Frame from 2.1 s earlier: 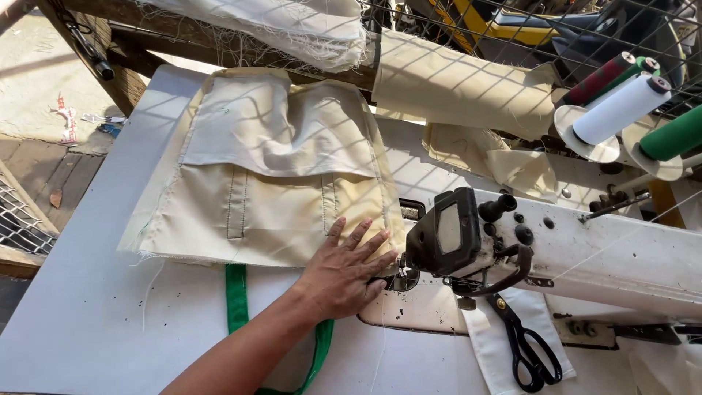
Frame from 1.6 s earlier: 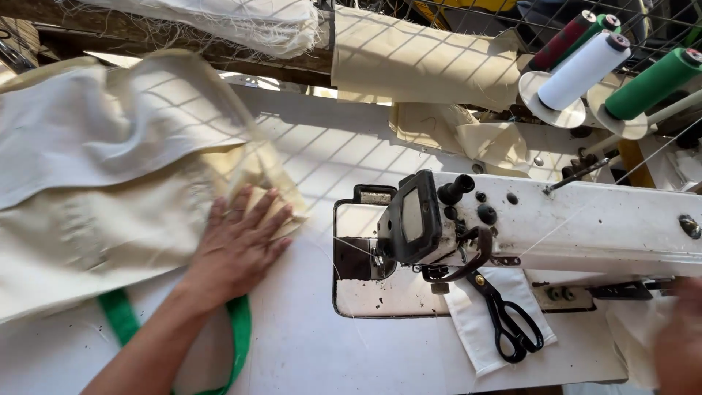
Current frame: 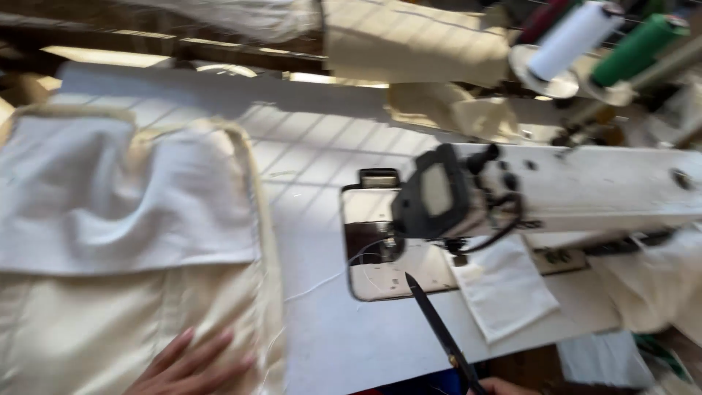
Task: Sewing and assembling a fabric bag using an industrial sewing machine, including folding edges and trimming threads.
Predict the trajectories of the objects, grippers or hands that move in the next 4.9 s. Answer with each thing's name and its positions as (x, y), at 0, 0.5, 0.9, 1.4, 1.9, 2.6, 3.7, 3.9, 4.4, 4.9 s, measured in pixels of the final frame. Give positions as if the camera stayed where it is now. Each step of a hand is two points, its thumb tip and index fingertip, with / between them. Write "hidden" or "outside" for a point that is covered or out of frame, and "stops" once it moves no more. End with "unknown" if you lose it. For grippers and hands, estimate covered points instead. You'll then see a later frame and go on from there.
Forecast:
cream fabric bag with green handles: (99, 272) (236, 241) (219, 251) (184, 273) (196, 246) (180, 267) (225, 228) (242, 231) (247, 245) (244, 228)
black tailor's scissors: hidden (528, 285) (517, 268) (499, 266) stops
left hand: outside/(248, 361) (192, 244)/(198, 228) unknown

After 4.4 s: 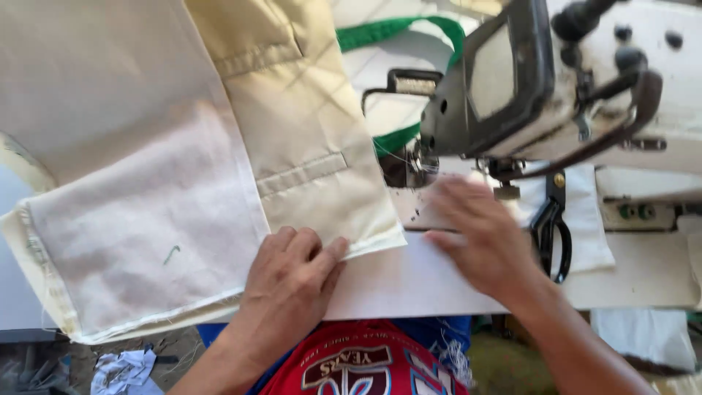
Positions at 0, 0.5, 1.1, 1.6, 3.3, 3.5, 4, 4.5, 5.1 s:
cream fabric bag with green handles: (236, 139) (236, 120) (232, 130) (237, 122) (235, 123) (236, 124) (227, 125) (227, 122) (239, 127)
black tailor's scissors: (553, 203) (553, 203) (553, 203) (550, 209) hidden (577, 235) (572, 217) stops
left hand: (344, 258)/(342, 244) (381, 168)/(379, 126) (371, 250)/(360, 221) (378, 233)/(383, 215) (373, 239)/(388, 221) (370, 237)/(376, 219) (334, 287)/(317, 261) (350, 266)/(324, 240) (345, 258)/(341, 245)
right hand: (428, 236)/(430, 191) (432, 152)/(421, 127) (425, 196)/(420, 189) (544, 235)/(556, 206) unknown

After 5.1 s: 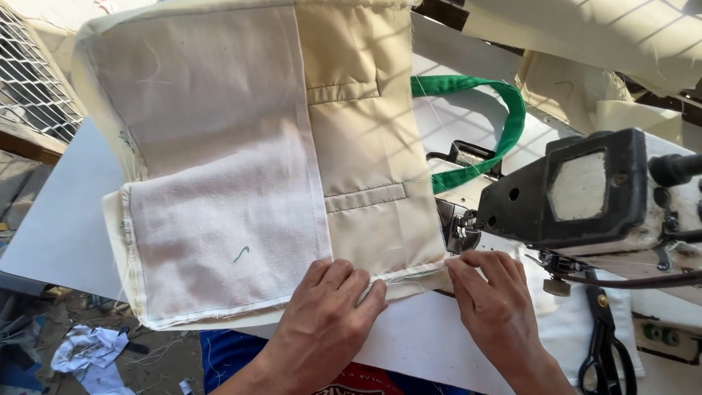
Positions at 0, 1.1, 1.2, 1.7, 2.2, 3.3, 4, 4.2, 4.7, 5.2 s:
left hand: (379, 300)/(377, 286) (390, 295)/(399, 282) (395, 300)/(397, 280) (407, 310)/(399, 287) (405, 304)/(399, 284) (381, 279)/(391, 279) (337, 297)/(342, 282) (345, 290)/(346, 277) (348, 296)/(358, 279) (366, 296)/(357, 298)
right hand: (446, 274)/(447, 266) (429, 293)/(427, 273) (438, 290)/(439, 275) (433, 312)/(433, 281) (445, 301)/(441, 279) (428, 290)/(420, 279) (417, 282)/(416, 262) (416, 280)/(413, 258) (420, 283)/(414, 270) (425, 285)/(424, 275)

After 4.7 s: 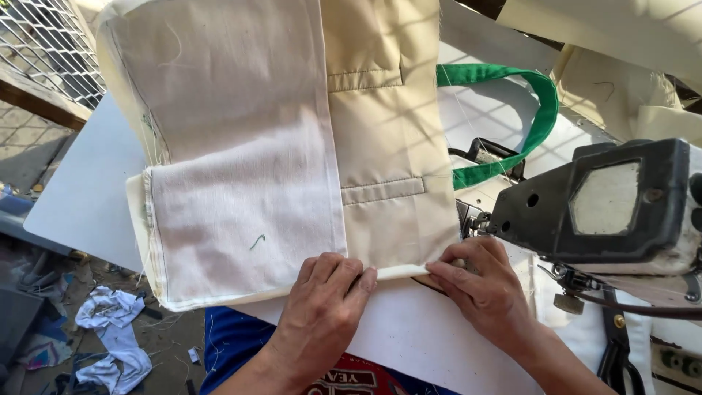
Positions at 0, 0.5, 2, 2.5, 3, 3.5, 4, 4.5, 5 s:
cream fabric bag with green handles: (333, 145) (335, 147) (336, 143) (335, 139) (341, 131) (306, 194) (293, 280) (305, 289) (319, 297)
left hand: (359, 281)/(371, 265) (377, 283)/(368, 284) (370, 265)/(397, 261) (414, 263)/(439, 268) (382, 280)/(438, 274) (431, 302)/(468, 261) (454, 317)/(469, 257) (462, 312)/(484, 251) (468, 317)/(492, 257)
right hand: (433, 275)/(428, 262) (438, 278)/(438, 268) (446, 257)/(461, 278) (446, 258)/(463, 274) (461, 254)/(479, 255) (507, 260)/(523, 237) (471, 286)/(472, 250) (472, 280)/(477, 241) (479, 286)/(487, 244)

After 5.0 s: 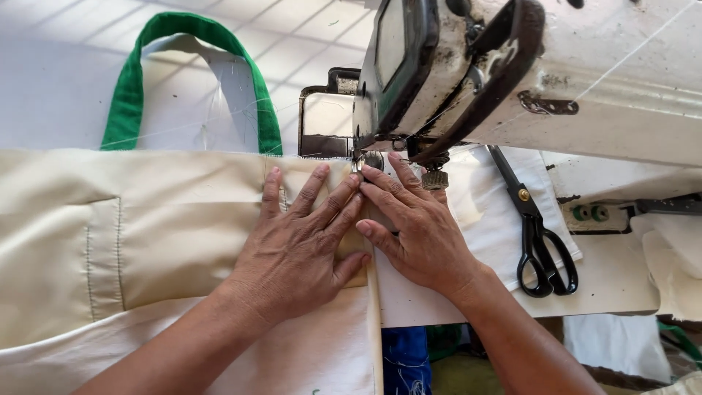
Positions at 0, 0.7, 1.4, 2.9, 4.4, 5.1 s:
cream fabric bag with green handles: (181, 302) (174, 294) (180, 276) (158, 244) (183, 251) (174, 253)
left hand: (368, 258)/(365, 188) (361, 245)/(355, 186) (327, 328)/(293, 252) (316, 367)/(325, 371) (336, 381)/(333, 364) (355, 379)/(332, 366)
right hand: (361, 223)/(358, 178) (351, 228)/(356, 182) (357, 353)/(341, 341) (316, 333)/(314, 325) (390, 365)/(384, 352) (318, 342)/(319, 339)

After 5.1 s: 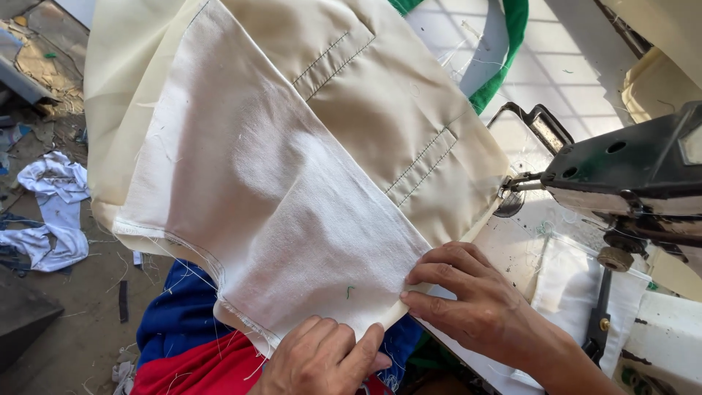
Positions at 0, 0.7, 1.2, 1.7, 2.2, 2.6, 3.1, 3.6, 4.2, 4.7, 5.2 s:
cream fabric bag with green handles: (342, 148) (344, 149) (345, 148) (335, 156) (336, 159) (332, 163) (338, 173) (340, 177) (339, 178) (360, 151) (387, 122)
left hand: (392, 352)/(380, 327) (377, 341)/(362, 347) (376, 346)/(366, 346) (407, 290)/(416, 284) (427, 265)/(445, 251) (429, 268)/(445, 268) (403, 278)/(436, 286) (399, 290)/(435, 298) (399, 292)/(432, 300) (407, 266)/(448, 275) (431, 232)/(472, 244)
right hand: (408, 303)/(410, 302) (404, 307)/(409, 306) (401, 309)/(407, 304) (402, 368)/(399, 330) (418, 366)/(399, 332) (424, 376)/(406, 337) (416, 374)/(405, 343) (411, 370)/(400, 343) (412, 378)/(401, 341) (437, 346)/(421, 311) (461, 299)/(448, 278)

